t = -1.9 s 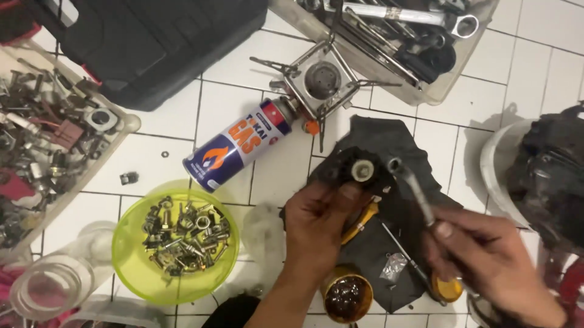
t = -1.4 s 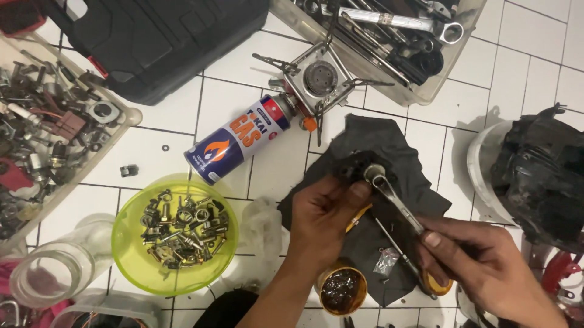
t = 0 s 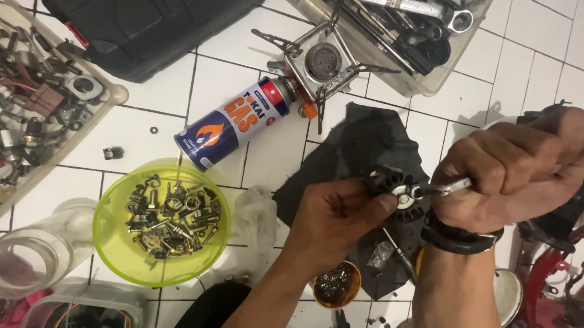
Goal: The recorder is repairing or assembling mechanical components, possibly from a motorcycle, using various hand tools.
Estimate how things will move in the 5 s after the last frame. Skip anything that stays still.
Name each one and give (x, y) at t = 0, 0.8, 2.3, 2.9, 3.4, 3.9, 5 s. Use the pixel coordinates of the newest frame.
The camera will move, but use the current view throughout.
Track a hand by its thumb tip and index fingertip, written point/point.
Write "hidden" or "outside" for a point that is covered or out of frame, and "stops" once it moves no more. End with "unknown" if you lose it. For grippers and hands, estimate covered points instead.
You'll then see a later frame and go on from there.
black plastic part with white round center: (401, 198) (376, 180) (349, 154) (341, 148) (339, 147) (342, 148) (346, 150)
short steel ring wrench: (447, 189) (485, 104) (360, 30) (354, 20) (352, 25) (351, 19) (351, 19)
left hand: (389, 202)/(395, 201) (378, 195)/(374, 189) (357, 153)/(351, 143) (346, 154)/(340, 143) (343, 150)/(341, 141) (342, 149)/(343, 140) (346, 152)/(346, 143)
right hand: outside/(562, 179) (503, 107)/(470, 109) (383, 50)/(370, 44) (389, 47)/(373, 42) (401, 46)/(391, 40) (497, 23)/(508, 6) (453, 33)/(466, 17)

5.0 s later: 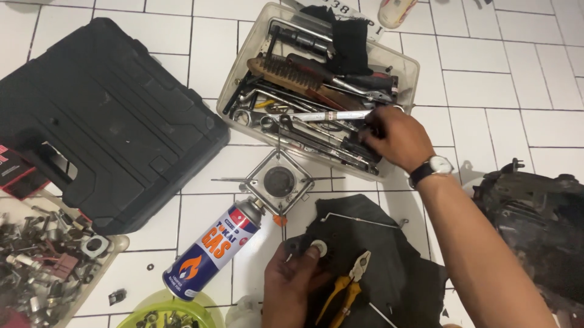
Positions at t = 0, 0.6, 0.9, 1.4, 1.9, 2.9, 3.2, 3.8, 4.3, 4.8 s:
black plastic part with white round center: (314, 248) (316, 248) (315, 248) (316, 250) (317, 252) (317, 255) (318, 256) (325, 255) (332, 243) (331, 258)
long offset ring wrench: hidden hidden hidden hidden hidden hidden hidden hidden (439, 285) (409, 293)
large shiny double ring wrench: (328, 116) (330, 100) (332, 99) (327, 111) stops
left hand: (312, 250)/(314, 240) (316, 251)/(317, 241) (315, 251)/(315, 241) (316, 253)/(318, 244) (317, 254)/(319, 244) (316, 256)/(318, 245) (320, 257)/(321, 248) (323, 259)/(330, 255) (325, 257)/(332, 259) (335, 275)/(338, 263)
right hand: (371, 129)/(375, 116) (372, 110)/(383, 99) (373, 111)/(377, 104) (337, 123)/(341, 120) (353, 112)/(355, 116) (344, 133)/(344, 130) (341, 126)/(344, 130) (337, 127)/(335, 119) (454, 286)/(441, 278) outside

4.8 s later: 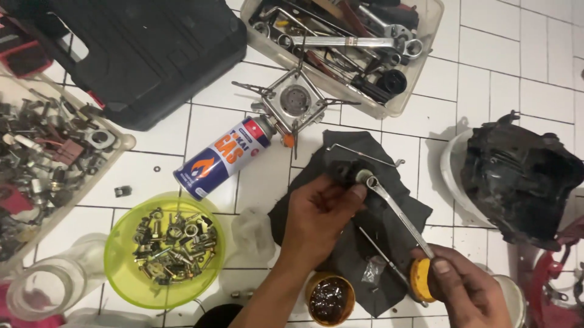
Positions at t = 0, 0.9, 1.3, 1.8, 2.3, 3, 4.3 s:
black plastic part with white round center: (356, 175) (368, 209) (365, 203) (383, 205) (381, 205) (373, 204) (337, 196)
long offset ring wrench: (404, 221) (431, 237) (424, 237) (509, 204) (444, 283) (437, 273) (401, 235)
left hand: (358, 190)/(361, 181) (369, 231)/(370, 218) (372, 226)/(373, 212) (378, 220)/(383, 223) (375, 214)/(384, 214) (380, 220)/(379, 213) (342, 204)/(341, 200)
right hand: (440, 261)/(422, 256) (478, 261)/(464, 251) (463, 262)/(453, 254) (461, 206)/(456, 201) (405, 238)/(407, 234) (405, 254)/(406, 240) (372, 151)/(376, 145)

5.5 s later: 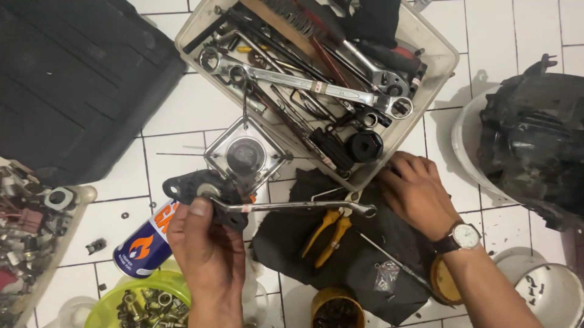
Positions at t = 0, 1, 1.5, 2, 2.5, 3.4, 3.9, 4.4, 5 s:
black plastic part with white round center: (206, 193) (187, 200) (184, 198) (198, 197) (199, 199) (205, 199) (203, 199) (208, 198) (214, 197)
long offset ring wrench: (292, 206) (277, 204) (280, 205) (290, 209) (289, 212) (293, 212) (293, 213) (298, 215) (304, 214)
small steel wrench: hidden (409, 189) (361, 120) (385, 94) (339, 123) (307, 114) (307, 114) hidden hidden
black-handled screwdriver: (328, 149) (328, 149) (328, 149) (328, 149) (328, 149) (329, 141) (366, 85) (361, 83) (361, 83)
left hand: (200, 202)/(212, 194) (182, 203)/(190, 215) (179, 205)/(192, 200) (194, 204)/(207, 202) (196, 205)/(211, 194) (202, 203)/(213, 197) (201, 205)/(212, 199) (206, 205)/(216, 197) (212, 202)/(220, 201)
right hand: (387, 192)/(379, 171) (433, 217)/(429, 209) (376, 139)/(377, 131) (379, 133)/(376, 123) (356, 148)/(353, 132) (333, 154)/(343, 132) (355, 97)/(363, 78) (313, 125)/(307, 123) (316, 115)/(321, 119)

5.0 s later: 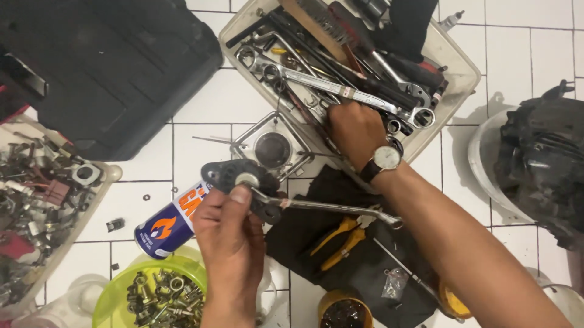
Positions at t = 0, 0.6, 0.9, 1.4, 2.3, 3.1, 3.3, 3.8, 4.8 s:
black plastic part with white round center: (244, 184) (280, 185) (277, 182) (276, 181) (314, 191) (305, 193) (306, 191) (312, 188) (313, 198)
long offset ring wrench: (326, 207) (317, 233) (319, 225) (366, 159) (320, 219) (348, 153) (329, 84) stops
black-handled screwdriver: (391, 94) (391, 94) (391, 94) (391, 94) (391, 94) (391, 94) (391, 94) (391, 94) (375, 96)
left hand: (242, 188)/(249, 188) (282, 194)/(289, 179) (280, 191)/(287, 174) (265, 187)/(279, 176) (306, 204)/(314, 195) (307, 199)/(310, 192) (310, 198)/(312, 189) (317, 195)/(318, 189) (320, 204)/(321, 197)
right hand: (336, 120)/(340, 124) (329, 106)/(334, 98) (375, 202)/(371, 173) (388, 166)/(397, 176) (348, 211)/(356, 205) (378, 164)/(382, 150) (368, 151)/(371, 141) (338, 125)/(339, 117) (372, 110)/(391, 98)

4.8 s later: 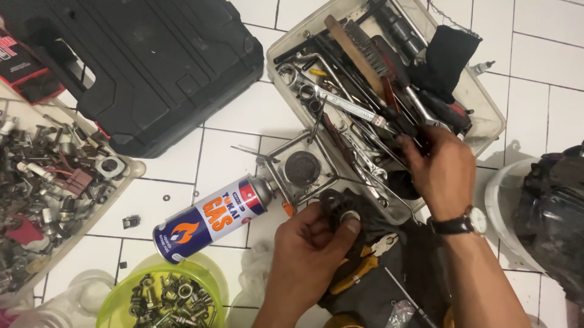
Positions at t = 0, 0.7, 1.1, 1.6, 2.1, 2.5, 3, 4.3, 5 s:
ratchet wrench with dark handle: (413, 97) (413, 97) (413, 97) (413, 97) (413, 97) (412, 92) (481, 66) (511, 76) (547, 98)
black-handled screwdriver: (403, 126) (380, 132) (370, 129) (379, 128) stops
left hand: (354, 224)/(353, 217) (347, 222)/(347, 221) (345, 221)/(349, 214) (346, 221)/(349, 217) (343, 222)/(341, 223) (346, 225)/(349, 217) (345, 225)/(348, 217) (361, 225)/(360, 211) (357, 218)/(359, 212)
right hand: (403, 139)/(422, 130) (383, 147)/(397, 134) (384, 154)/(390, 133) (479, 115)/(476, 108) (471, 72)/(469, 71) (422, 108)/(443, 109) (465, 83)/(480, 78) (503, 76)/(505, 63) (498, 125)/(478, 106)

